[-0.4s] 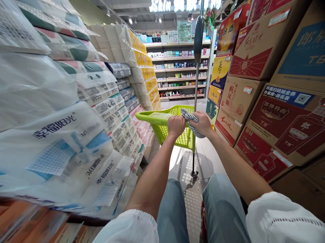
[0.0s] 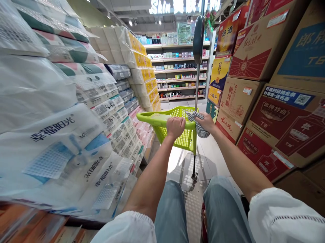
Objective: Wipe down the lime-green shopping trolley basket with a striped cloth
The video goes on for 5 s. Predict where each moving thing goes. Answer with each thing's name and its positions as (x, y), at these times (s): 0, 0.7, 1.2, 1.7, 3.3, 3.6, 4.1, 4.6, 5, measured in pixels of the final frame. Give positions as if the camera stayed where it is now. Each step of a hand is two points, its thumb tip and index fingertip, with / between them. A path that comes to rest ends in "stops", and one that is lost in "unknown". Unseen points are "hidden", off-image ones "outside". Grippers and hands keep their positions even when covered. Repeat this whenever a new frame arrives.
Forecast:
lime-green shopping trolley: (174, 130) (189, 129) (194, 127) (197, 126) (197, 127) stops
striped cloth: (198, 122) (189, 124) (186, 123) (181, 118) (185, 86) (182, 89) (185, 101) (181, 86) (185, 118)
left hand: (185, 118)/(183, 125) (182, 118)/(181, 122) (183, 119)/(179, 125) (179, 120)/(176, 124) (178, 87)/(179, 84) (176, 91)/(180, 88) (178, 99)/(180, 97) (177, 114)/(180, 118) (178, 115)/(180, 118)
right hand: (196, 117)/(196, 118) (187, 122)/(187, 118) (187, 126)/(186, 121) (182, 124)/(182, 118) (187, 72)/(187, 74) (179, 74)/(179, 70) (178, 93)/(178, 93) (176, 71)/(178, 71) (179, 106)/(180, 107)

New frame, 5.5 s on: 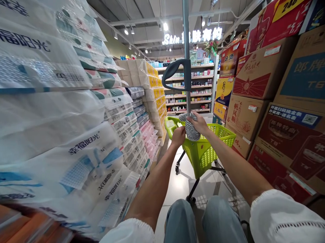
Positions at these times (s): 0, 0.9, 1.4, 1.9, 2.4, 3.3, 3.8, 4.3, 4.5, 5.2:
lime-green shopping trolley: (202, 144) (205, 145) (203, 144) (203, 143) (201, 142) (199, 143) (200, 142) (198, 142) (197, 143) (194, 143)
striped cloth: (191, 126) (190, 128) (188, 132) (187, 142) (187, 141) (193, 146) (188, 143) (181, 140) (176, 140) (174, 140)
left hand: (185, 129)/(187, 134) (183, 108)/(186, 112) (182, 125)/(186, 124) (182, 137)/(185, 134) (183, 137)/(182, 138) (176, 135)/(176, 138) (174, 136)/(176, 134) (173, 146)/(177, 144) stops
right hand: (188, 118)/(188, 117) (185, 113)/(185, 114) (185, 119)/(185, 121) (185, 129)/(185, 131) (188, 137)/(187, 135) (191, 137)/(190, 138) (187, 141)/(187, 137) (181, 145)/(179, 140) (176, 145)/(174, 141) (176, 145)/(174, 140)

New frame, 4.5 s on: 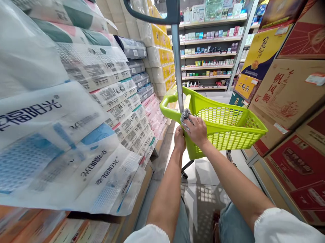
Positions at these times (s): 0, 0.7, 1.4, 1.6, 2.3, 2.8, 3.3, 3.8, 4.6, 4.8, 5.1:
striped cloth: (186, 119) (183, 119) (184, 121) (185, 132) (190, 137) (188, 125) (190, 144) (188, 133) (189, 132) (192, 136) (199, 122)
left hand: (181, 126)/(185, 125) (183, 125)/(186, 126) (183, 125)/(184, 126) (183, 126)/(184, 126) (187, 131)/(189, 132) stops
right hand: (185, 126)/(183, 121) (185, 125)/(183, 119) (185, 125)/(184, 120) (187, 134)/(185, 130) (191, 141)/(188, 138) (190, 131)/(188, 126) (191, 146)/(190, 144) (190, 135)/(188, 132) (191, 135)/(189, 131) (195, 139)/(192, 136) (199, 124)/(199, 119)

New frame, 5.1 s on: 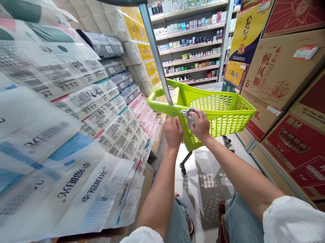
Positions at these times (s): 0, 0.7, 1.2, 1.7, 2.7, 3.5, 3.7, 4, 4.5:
lime-green shopping trolley: (206, 113) (209, 112) (207, 113) (206, 115) (201, 118) (199, 118) (199, 117) (200, 116) (202, 115)
striped cloth: (188, 116) (204, 114) (194, 116) (195, 114) (186, 127) (187, 121) (186, 124) (193, 116) (196, 115)
left hand: (178, 120)/(179, 121) (194, 105)/(190, 108) (193, 110)/(189, 112) (192, 110)/(188, 113) (185, 110)/(181, 113) (183, 110)/(180, 114) (183, 110)/(180, 114) (183, 109)/(180, 113) (185, 109)/(183, 113)
right hand: (189, 118)/(188, 113) (205, 108)/(203, 106) (195, 112)/(194, 108) (199, 116)/(198, 110) (187, 129)/(184, 127) (188, 124)/(185, 122) (189, 127)/(186, 124) (192, 120)/(191, 114) (195, 112)/(196, 109)

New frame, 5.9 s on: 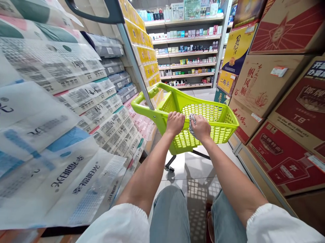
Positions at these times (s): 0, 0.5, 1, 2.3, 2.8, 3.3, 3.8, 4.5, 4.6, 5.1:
lime-green shopping trolley: (188, 119) (186, 120) (184, 121) (183, 122) (182, 120) (182, 120) (181, 120) (181, 120) (181, 120) (179, 120)
striped cloth: (192, 124) (185, 124) (195, 127) (192, 125) (183, 126) (195, 145) (183, 128) (186, 130) (185, 123) (189, 140)
left hand: (186, 116)/(184, 120) (183, 117)/(182, 121) (181, 117)/(180, 121) (182, 134)/(183, 134) (183, 132)/(183, 134) (183, 133)/(183, 134) (182, 133)/(182, 134) (182, 132)/(182, 133) (182, 132)/(182, 133) (178, 131)/(179, 133)
right hand: (193, 120)/(193, 118) (185, 119)/(186, 118) (194, 121)/(196, 120) (192, 125)/(192, 120) (185, 130)/(184, 127) (190, 144)/(189, 143) (186, 130)/(184, 126) (188, 130)/(187, 127) (188, 126)/(186, 122) (190, 141)/(188, 140)

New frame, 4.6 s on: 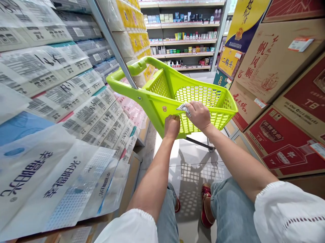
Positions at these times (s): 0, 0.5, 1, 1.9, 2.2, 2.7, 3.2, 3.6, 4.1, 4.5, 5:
striped cloth: (184, 109) (188, 128) (187, 111) (190, 119) (187, 111) (197, 132) (191, 106) (191, 129) (193, 112) (201, 105) (204, 126)
left hand: (179, 119)/(180, 121) (175, 119)/(175, 121) (183, 117)/(183, 117) (184, 117)/(185, 118) (184, 117)/(185, 119) (185, 116)/(185, 118) (185, 116)/(185, 118) (184, 116)/(185, 118) (185, 116)/(185, 117) (199, 116)/(199, 116) (200, 115)/(200, 115)
right hand: (187, 113)/(185, 107) (188, 129)/(186, 128) (190, 114)/(187, 106) (190, 119)/(189, 118) (191, 112)/(188, 109) (190, 131)/(188, 130) (193, 108)/(192, 103) (191, 129)/(190, 129) (197, 114)/(195, 110) (204, 109)/(203, 104) (205, 127)/(202, 125)

